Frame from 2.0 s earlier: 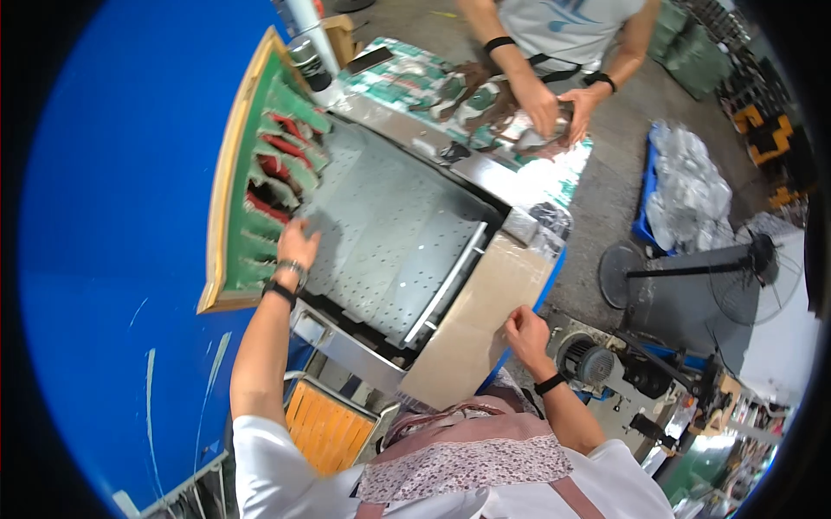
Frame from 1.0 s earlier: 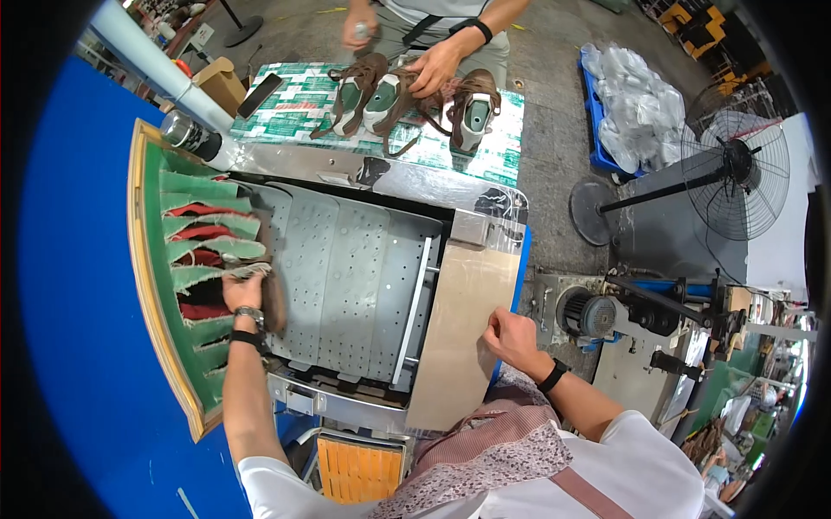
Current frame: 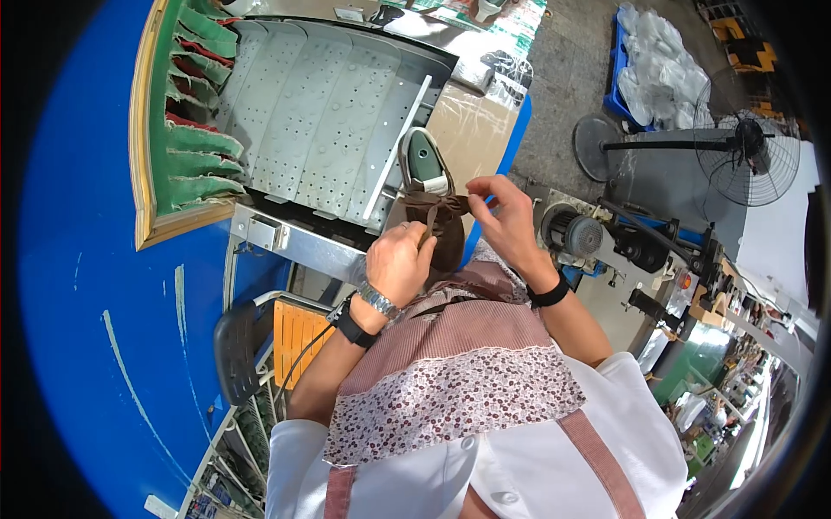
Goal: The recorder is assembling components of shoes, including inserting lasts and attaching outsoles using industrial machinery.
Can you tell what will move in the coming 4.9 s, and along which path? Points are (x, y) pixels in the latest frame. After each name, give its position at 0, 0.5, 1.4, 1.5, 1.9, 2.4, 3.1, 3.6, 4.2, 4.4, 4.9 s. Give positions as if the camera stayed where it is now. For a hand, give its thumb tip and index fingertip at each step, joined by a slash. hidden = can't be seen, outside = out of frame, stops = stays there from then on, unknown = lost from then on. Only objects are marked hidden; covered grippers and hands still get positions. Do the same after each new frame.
brown suede shoe: (432, 201) (424, 200) (444, 214) (445, 213) (442, 214) (447, 217) (443, 207) (440, 202) (453, 219) (449, 212) (442, 212)
left hand: (433, 239)/(421, 234) (448, 269)/(454, 253) (448, 205)/(447, 192) (445, 202)/(444, 190) (425, 184)/(434, 186) (455, 215)/(451, 190) (442, 214)/(441, 203) (445, 253)/(439, 246) (439, 220)/(434, 199) (433, 212)/(431, 202) (423, 207)/(429, 203)
right hand: (473, 196)/(473, 185) (435, 206)/(444, 195) (461, 189)/(449, 174) (463, 183)/(453, 169) (457, 178)/(451, 174) (530, 127)/(502, 124) (467, 211)/(468, 196) (461, 217)/(459, 198) (409, 369)/(411, 355) (432, 312)/(421, 302) (455, 213)/(449, 199)

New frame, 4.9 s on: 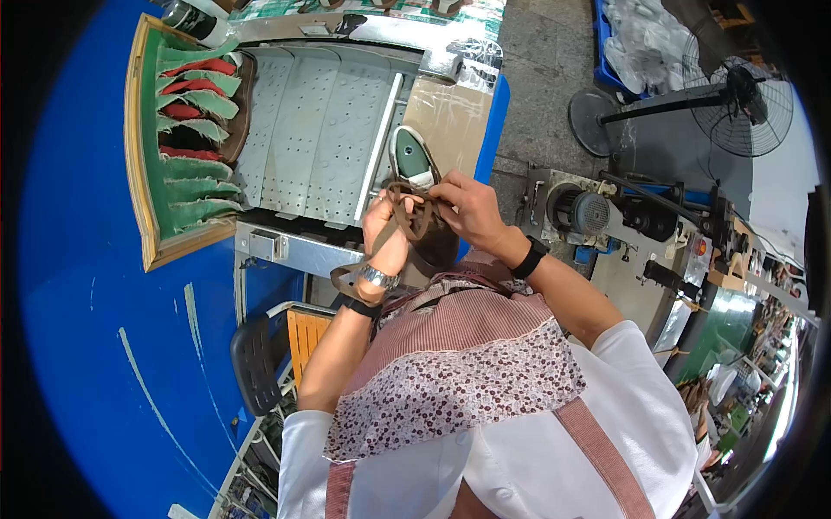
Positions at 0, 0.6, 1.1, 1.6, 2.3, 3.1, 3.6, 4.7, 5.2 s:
brown suede shoe: (423, 204) (429, 206) (436, 194) (463, 186) outside outside stops
brown suede shoe: hidden hidden hidden outside outside outside outside (437, 149) (414, 235)
brown suede shoe: hidden hidden hidden outside outside outside outside (434, 89) (439, 146)
brown suede shoe: (238, 110) (238, 110) (238, 110) (238, 110) (238, 110) (267, 102) (274, 111) stops
left hand: (407, 202)/(413, 198) (432, 219)/(422, 213) (395, 332)/(358, 319) (388, 277)/(362, 251) (324, 205)/(313, 197) (272, 132)/(240, 116) (329, 202)/(302, 183) (429, 170)/(422, 126) (394, 243)/(407, 216)
right hand: (439, 203)/(431, 191) (451, 201)/(459, 192) (511, 89)/(511, 69) (463, 181)/(445, 167) outside/(508, 12) (395, 127)/(389, 114) (445, 155)/(441, 146) (478, 118)/(480, 84) (441, 158)/(429, 124)

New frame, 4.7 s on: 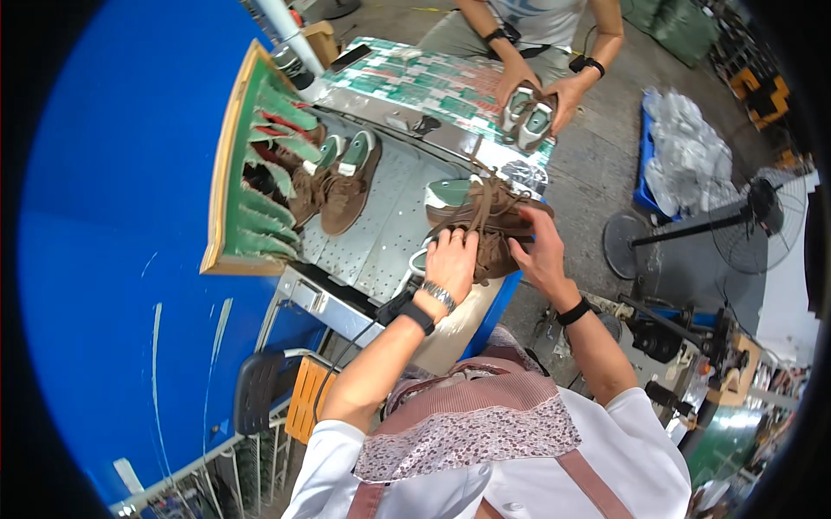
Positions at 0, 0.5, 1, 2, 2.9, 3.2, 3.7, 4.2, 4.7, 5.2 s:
brown suede shoe: (478, 256) (441, 326) (434, 315) (585, 488) (679, 425) (683, 418) (678, 423) (681, 435) (625, 476) (640, 451)
brown suede shoe: (487, 205) (481, 256) (523, 350) (652, 488) (671, 515) stops
green plastic shoe last: hidden hidden hidden hidden hidden hidden hidden hidden (675, 436) (673, 493)
left hand: (467, 274)/(471, 235) (422, 327)/(439, 308) (413, 340)/(417, 312) (588, 492)/(608, 487) (663, 437)/(692, 413) (667, 434)/(679, 409) (662, 422)/(671, 406) (678, 432)/(679, 432) (621, 483)/(621, 465) (635, 455)/(635, 448)
right hand: (517, 239)/(525, 210) (479, 266)/(476, 235) (504, 348)/(528, 324) (647, 479)/(662, 480) (687, 435)/(716, 419) (684, 434)/(715, 413) (682, 440)/(707, 425) (680, 450)/(709, 442) (689, 433)/(679, 417) (658, 496)/(669, 496)

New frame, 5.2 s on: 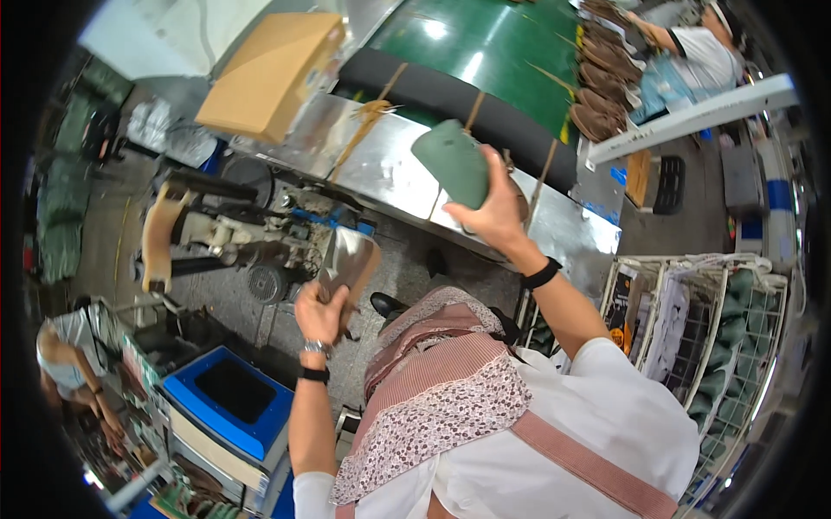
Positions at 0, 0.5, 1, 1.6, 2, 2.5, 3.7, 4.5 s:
brown suede shoe: (345, 272) (376, 157) (382, 148) (390, 138) (390, 138) (390, 138) (390, 138) (451, 101)
brown suede shoe: (514, 201) (489, 171) (396, 212) (240, 278) (260, 272) (247, 282) (373, 264) (468, 130)
green plastic shoe last: (454, 162) (569, 227) stops
green plastic shoe last: hidden hidden hidden hidden hidden hidden (455, 185) (550, 225)
left hand: (343, 289)/(322, 303) (378, 197)/(364, 168) (357, 242)/(379, 224) (247, 276)/(261, 233) (277, 265)/(299, 230) (243, 266)/(267, 253) (353, 265)/(330, 236) (437, 133)/(438, 100)
right hand: (449, 210)/(480, 152) (506, 199)/(530, 167) (417, 176)/(402, 162) (234, 277)/(204, 216) (253, 269)/(212, 220) (240, 291)/(213, 225) (471, 232)/(478, 169) (542, 213)/(570, 189)

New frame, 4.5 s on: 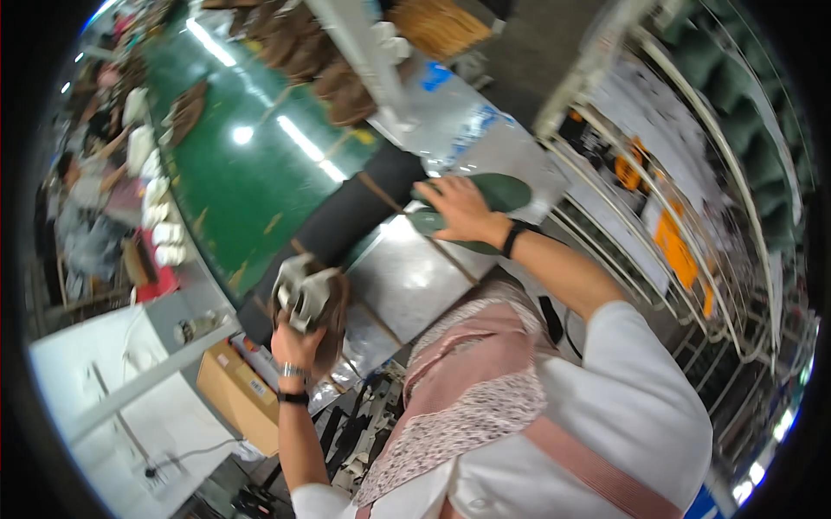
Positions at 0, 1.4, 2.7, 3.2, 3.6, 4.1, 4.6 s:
brown suede shoe: (293, 301) (268, 151) hidden hidden hidden hidden hidden
brown suede shoe: (322, 311) (286, 178) hidden hidden hidden hidden hidden
green plastic shoe last: (493, 192) (522, 254) hidden hidden hidden hidden hidden
green plastic shoe last: (454, 230) (494, 236) hidden hidden hidden hidden hidden
left hand: (321, 328)/(291, 310) (496, 263)/(492, 251) (564, 227)/(558, 214) (524, 289)/(521, 278) (537, 305)/(530, 297) (559, 410)/(554, 407) (575, 444)/(574, 440)
right hand: (438, 229)/(422, 185) (506, 299)/(538, 266) (579, 183)/(580, 177) (596, 179)/(603, 177) (570, 213)/(575, 202) (501, 316)/(492, 315) (486, 445)/(481, 443)

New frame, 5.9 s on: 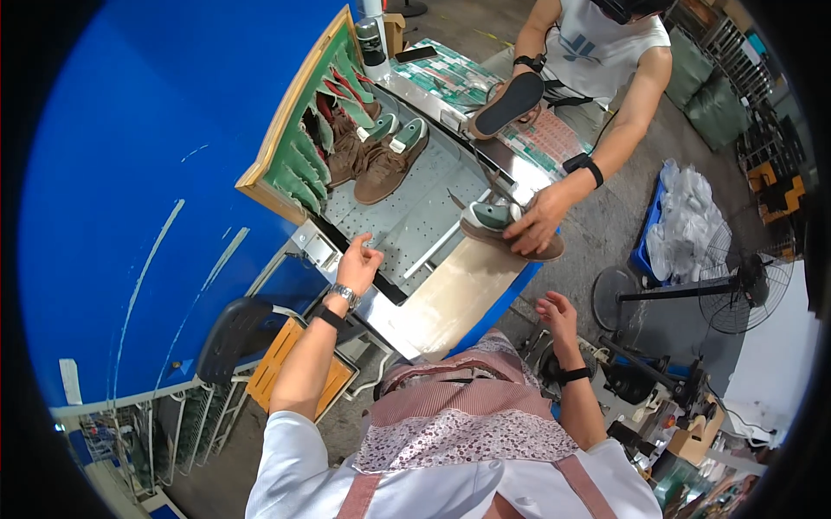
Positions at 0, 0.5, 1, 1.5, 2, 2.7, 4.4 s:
brown suede shoe: (510, 231) (508, 239) (489, 269) (490, 263) (427, 304) (426, 311) (426, 296)
brown suede shoe: (506, 106) (506, 106) (506, 106) (506, 106) (471, 222) (469, 266) (519, 386)
left hand: (378, 256)/(368, 237) (417, 264)/(411, 247) (464, 275)/(437, 245) (504, 266)/(455, 240) (440, 309)/(397, 282) (440, 320)/(415, 293) (441, 311)/(398, 280)
right hand: (547, 301)/(546, 292) (562, 243)/(561, 241) (521, 288)/(523, 295) (549, 234)/(553, 214) (480, 254)/(502, 208) (483, 299)/(501, 272) (514, 390)/(543, 372)

